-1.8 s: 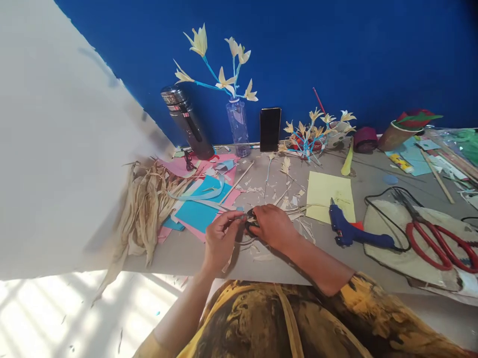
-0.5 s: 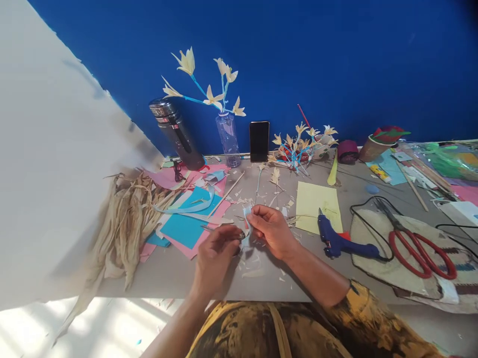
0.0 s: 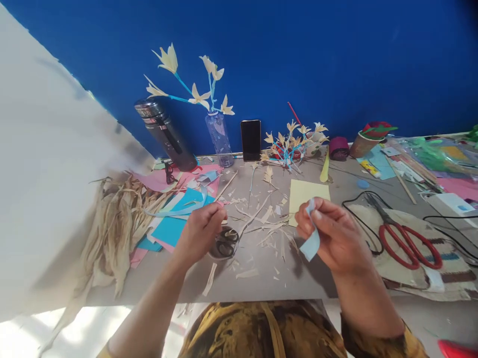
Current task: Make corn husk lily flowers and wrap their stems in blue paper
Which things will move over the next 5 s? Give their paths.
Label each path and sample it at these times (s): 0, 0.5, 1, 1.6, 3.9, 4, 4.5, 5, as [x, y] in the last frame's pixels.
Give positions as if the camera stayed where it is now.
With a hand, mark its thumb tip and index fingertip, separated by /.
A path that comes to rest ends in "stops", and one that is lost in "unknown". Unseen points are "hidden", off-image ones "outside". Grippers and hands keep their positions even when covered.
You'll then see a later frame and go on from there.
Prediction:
blue hot glue gun: [331, 236] [331, 236] [331, 236] [331, 236] [373, 225] [352, 236] [325, 245] [324, 242]
light blue paper strip: [311, 235] [312, 258] [309, 239] [274, 215] hidden hidden hidden hidden
corn husk lily on thin stem: [268, 176] [270, 175] [275, 155] [274, 190] [309, 205] [311, 205] [301, 210] [300, 209]
left hand: [225, 211]/[224, 224] [272, 191]/[270, 194] [273, 182]/[268, 183] [269, 220]/[264, 220] [298, 225]/[295, 227] [295, 225]/[294, 228] [288, 223]/[290, 224] [286, 223]/[289, 224]
right hand: [313, 213]/[310, 217] [305, 244]/[304, 248] [306, 221]/[301, 228] [278, 214]/[277, 218] [373, 243]/[358, 226] [353, 255]/[340, 240] [327, 259]/[323, 248] [326, 254]/[323, 248]

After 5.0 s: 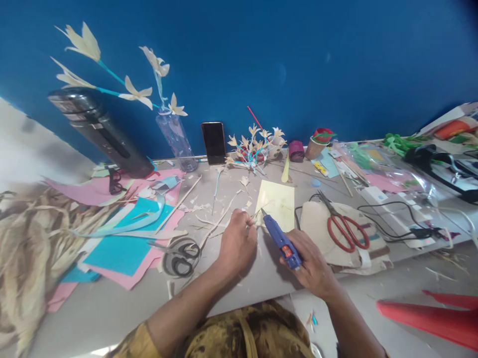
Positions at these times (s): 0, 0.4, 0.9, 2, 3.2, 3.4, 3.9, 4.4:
blue hot glue gun: [282, 242] [282, 242] [280, 244] [313, 243] stops
light blue paper strip: hidden hidden hidden [277, 219] [259, 217] [260, 220] [265, 228] [262, 222]
corn husk lily on thin stem: [259, 213] [259, 213] [259, 213] [248, 191] [264, 206] [265, 206] [267, 207] [272, 211]
left hand: [249, 228]/[251, 229] [249, 227]/[251, 228] [249, 227]/[251, 228] [247, 215]/[256, 223] [257, 218]/[260, 241] [259, 218]/[262, 244] [262, 222]/[262, 250] [263, 223]/[264, 251]
right hand: [283, 254]/[280, 249] [282, 253]/[280, 249] [280, 256]/[280, 256] [278, 222]/[278, 225] [262, 217]/[265, 225] [263, 218]/[264, 224] [269, 221]/[264, 216] [263, 224]/[263, 222]

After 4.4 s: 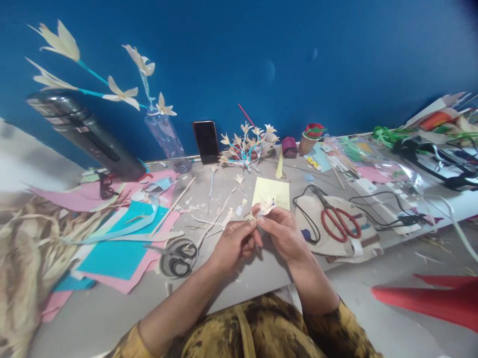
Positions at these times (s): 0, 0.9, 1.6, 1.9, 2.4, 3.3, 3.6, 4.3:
light blue paper strip: [257, 219] [256, 218] [263, 233] [264, 235] [263, 232] [250, 223] stops
corn husk lily on thin stem: [266, 207] [258, 205] [258, 209] [260, 210] [263, 205] [241, 212] [246, 208] [241, 214]
left hand: [257, 219]/[259, 247] [256, 223]/[255, 230] [259, 222]/[257, 235] [261, 222]/[258, 240] [259, 218]/[258, 242] [252, 218]/[249, 223] [257, 225]/[251, 222] [258, 223]/[254, 227]
right hand: [257, 220]/[258, 219] [258, 219]/[260, 224] [258, 222]/[263, 223] [258, 224]/[263, 224] [260, 222]/[265, 224] [254, 225]/[254, 230] [256, 221]/[256, 228] [252, 223]/[252, 228]

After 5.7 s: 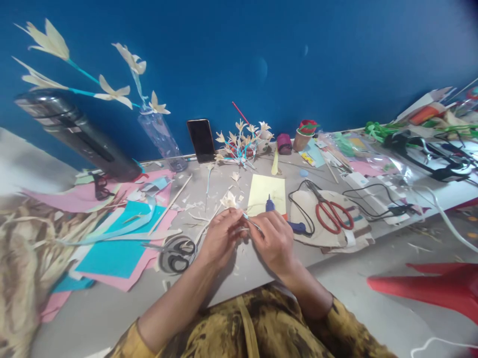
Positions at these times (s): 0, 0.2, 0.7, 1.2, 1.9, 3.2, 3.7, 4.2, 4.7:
light blue paper strip: [250, 222] [250, 222] [253, 224] [250, 218] [251, 219] [257, 230] [259, 249] [253, 239] [257, 230]
corn husk lily on thin stem: [229, 202] [229, 202] [230, 203] [230, 205] [230, 206] [232, 199] [262, 208] [268, 208] [271, 210]
left hand: [244, 210]/[242, 219] [245, 212]/[238, 221] [244, 211]/[240, 218] [243, 212]/[238, 219] [245, 214]/[247, 212] [252, 218]/[249, 221] [262, 238]/[263, 237] [262, 232]/[259, 234] [260, 223]/[254, 234]
right hand: [254, 221]/[250, 228] [252, 221]/[248, 228] [254, 221]/[251, 229] [254, 221]/[253, 227] [257, 217]/[256, 227] [272, 212]/[264, 218] [263, 221]/[261, 234] [266, 220]/[265, 225] [266, 222]/[267, 224]

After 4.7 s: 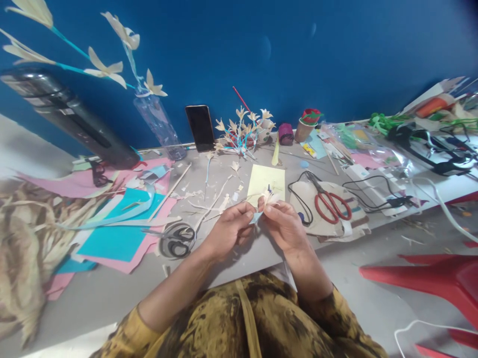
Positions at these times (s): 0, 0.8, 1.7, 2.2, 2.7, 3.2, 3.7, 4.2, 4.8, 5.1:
light blue paper strip: [255, 217] [263, 216] [262, 214] [261, 213] [261, 212] [264, 212] [264, 215] [262, 212] [263, 218] [260, 218]
corn husk lily on thin stem: [270, 198] [276, 196] [281, 199] [275, 193] [277, 195] [286, 195] [285, 193] [283, 191] [283, 185] [279, 189]
left hand: [259, 211]/[252, 221] [263, 221]/[258, 224] [260, 220]/[259, 221] [261, 219]/[260, 226] [258, 217]/[259, 228] [258, 221]/[259, 224] [259, 226]/[258, 233] [258, 223]/[259, 223] [249, 215]/[257, 226] [259, 235]/[257, 232]
right hand: [265, 209]/[265, 212] [268, 203]/[275, 216] [266, 206]/[271, 210] [266, 212]/[266, 217] [264, 209]/[257, 208] [264, 207]/[273, 218] [261, 214]/[266, 223] [260, 213]/[261, 220] [264, 218]/[259, 222] [259, 218]/[259, 226]

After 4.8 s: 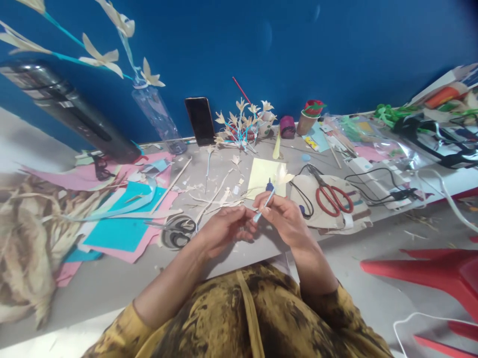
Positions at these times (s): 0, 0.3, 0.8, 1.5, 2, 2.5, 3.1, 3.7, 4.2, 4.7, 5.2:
blue hot glue gun: [270, 190] [270, 190] [270, 190] [270, 190] [275, 202] [273, 201] [302, 197] [278, 202] [279, 203] [277, 204] [278, 207]
light blue paper strip: [262, 209] [259, 209] [261, 207] [263, 210] [243, 199] [256, 178] [256, 178] [258, 180] [259, 182] [259, 182] [256, 179]
corn husk lily on thin stem: [282, 176] [278, 180] [285, 186] [288, 189] [260, 181] [272, 152] [271, 156] [277, 162] [279, 164] [279, 164] [274, 155]
left hand: [248, 206]/[257, 218] [258, 225]/[256, 223] [254, 217]/[254, 220] [256, 221]/[252, 224] [238, 211]/[232, 211] [256, 189]/[248, 192] [255, 189]/[248, 194] [253, 191]/[251, 197] [253, 192]/[249, 202] [252, 193]/[249, 202] [252, 189]/[246, 196]
right hand: [263, 208]/[258, 213] [259, 210]/[258, 218] [261, 208]/[264, 216] [262, 210]/[264, 221] [287, 212]/[282, 199] [281, 209]/[279, 200] [309, 209]/[300, 210] [285, 214]/[279, 213] [286, 215]/[281, 213] [284, 216]/[280, 215] [285, 215]/[284, 205]

